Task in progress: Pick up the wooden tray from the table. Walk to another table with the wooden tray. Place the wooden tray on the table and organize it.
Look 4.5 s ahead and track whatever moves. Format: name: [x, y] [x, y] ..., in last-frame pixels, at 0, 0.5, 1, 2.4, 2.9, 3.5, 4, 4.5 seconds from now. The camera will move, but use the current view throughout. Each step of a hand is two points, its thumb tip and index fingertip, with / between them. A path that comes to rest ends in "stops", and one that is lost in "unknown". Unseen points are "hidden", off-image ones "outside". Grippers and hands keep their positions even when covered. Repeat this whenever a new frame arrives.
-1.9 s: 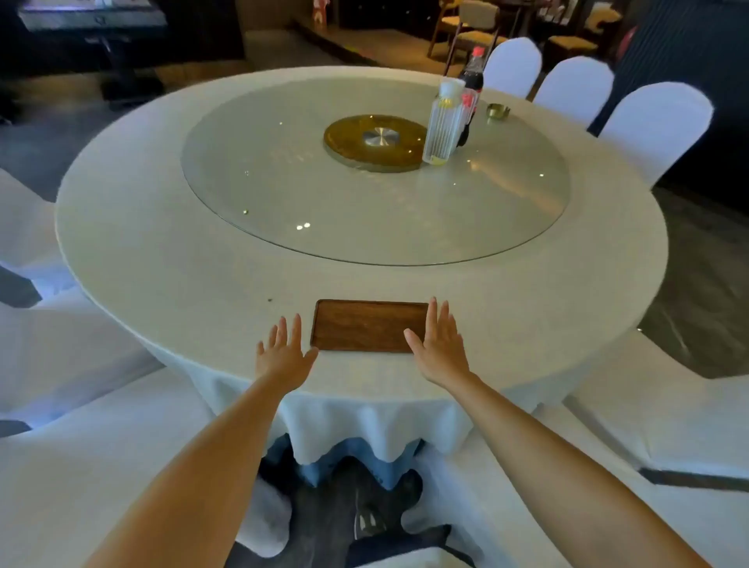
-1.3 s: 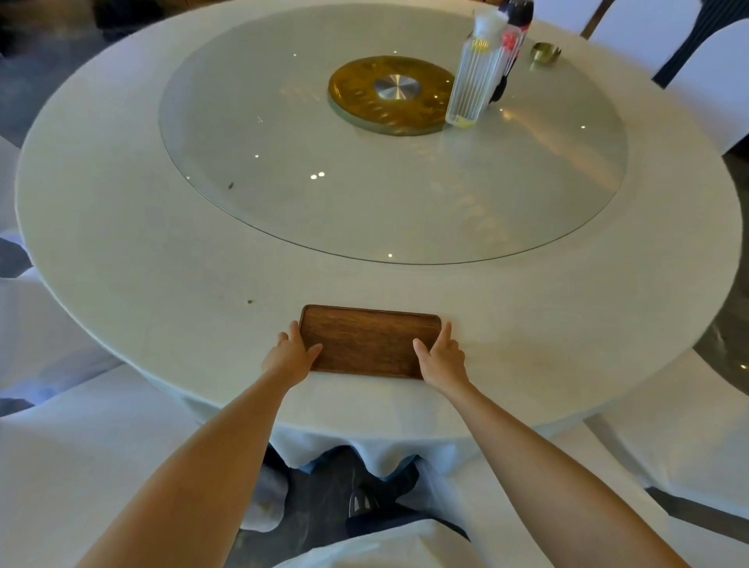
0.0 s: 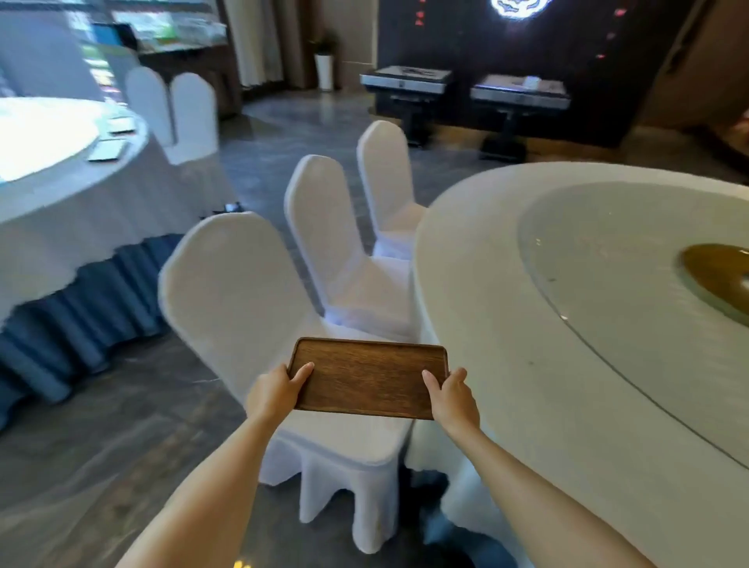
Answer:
dark wooden tray: [369, 377] [79, 439] outside [89, 150] [129, 127] [120, 134] [103, 144] [113, 157]
left hand: [308, 361]/[289, 387] outside outside [51, 148]/[46, 162] [99, 127]/[93, 135] [93, 135]/[95, 149] [80, 144]/[87, 155] [95, 158]/[106, 163]
right hand: [427, 369]/[447, 381] [158, 397]/[195, 396] [52, 349]/[99, 340] [116, 139]/[136, 145] [152, 117]/[166, 122] [135, 118]/[145, 121] [111, 128]/[119, 131] [112, 138]/[120, 141]

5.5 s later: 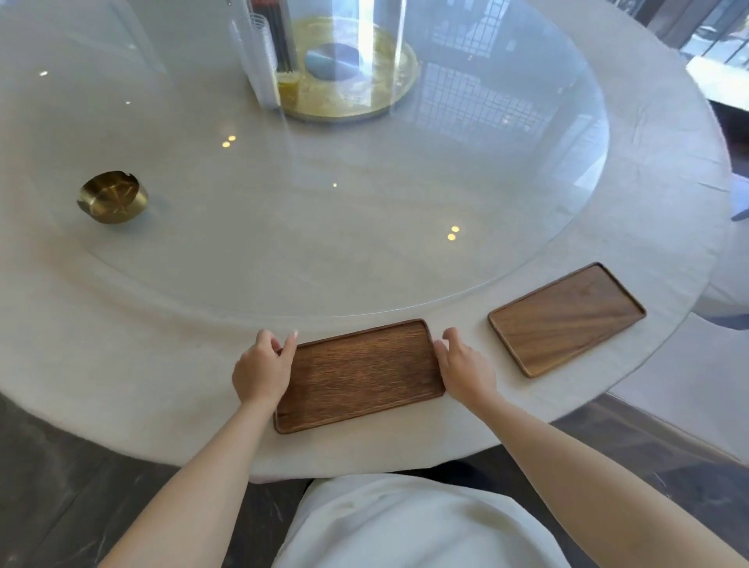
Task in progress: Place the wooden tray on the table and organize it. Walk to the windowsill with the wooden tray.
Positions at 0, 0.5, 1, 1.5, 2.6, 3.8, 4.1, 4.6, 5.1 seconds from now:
dark wooden tray: [358, 375] [333, 376] [333, 376] [333, 376] hidden hidden hidden hidden hidden
light brown wooden tray: [566, 319] [566, 319] [560, 319] [540, 315] [361, 368] [353, 368] [369, 364] [566, 359] outside
left hand: [290, 332]/[275, 352] [459, 304]/[441, 317] [504, 322]/[480, 345] [488, 312]/[457, 321] [292, 371]/[267, 384] [308, 371]/[276, 388] [323, 358]/[294, 376] [527, 326]/[481, 327] outside
right hand: [439, 338]/[445, 339] [592, 299]/[592, 287] [614, 292]/[620, 290] [598, 297]/[606, 300] [430, 338]/[441, 349] [407, 352]/[430, 361] [424, 354]/[444, 367] [640, 386]/[644, 403] outside

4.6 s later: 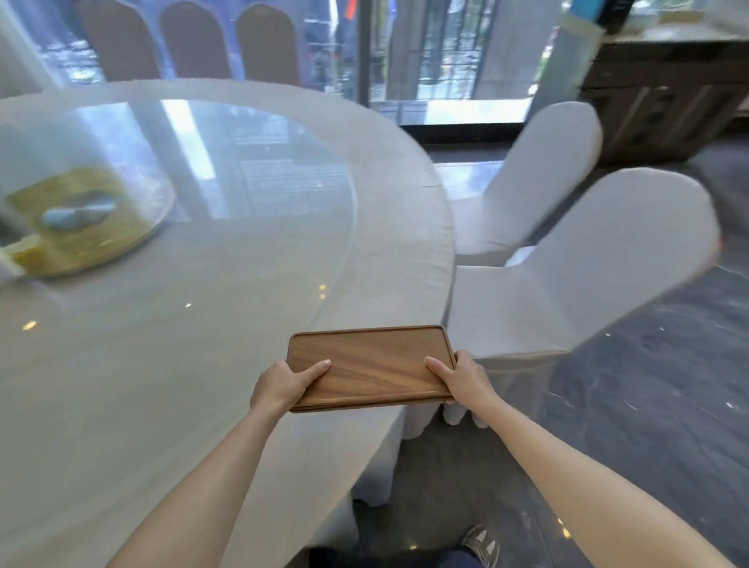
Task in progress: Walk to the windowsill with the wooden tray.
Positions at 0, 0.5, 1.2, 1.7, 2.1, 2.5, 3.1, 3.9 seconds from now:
light brown wooden tray: [371, 365] [638, 282] outside outside outside outside outside [721, 23]
left hand: [328, 358]/[301, 379] [601, 259]/[569, 272] outside outside outside outside [744, 37]/[723, 49] [713, 16]/[699, 26]
right hand: [425, 354]/[441, 363] [709, 293]/[719, 314] outside outside outside outside outside [741, 21]/[741, 29]

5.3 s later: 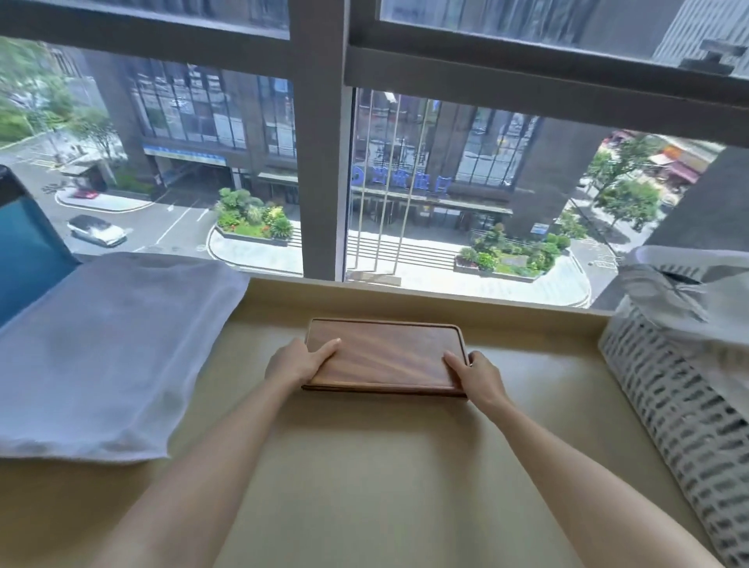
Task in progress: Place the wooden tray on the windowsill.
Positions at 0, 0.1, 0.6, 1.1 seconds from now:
light brown wooden tray: [386, 355] [390, 348] [392, 340] [393, 340]
left hand: [338, 339]/[314, 362] [341, 333]/[319, 356] [349, 319]/[319, 333] [336, 312]/[311, 321]
right hand: [445, 352]/[456, 372] [445, 343]/[455, 362] [451, 332]/[461, 351] [458, 320]/[473, 333]

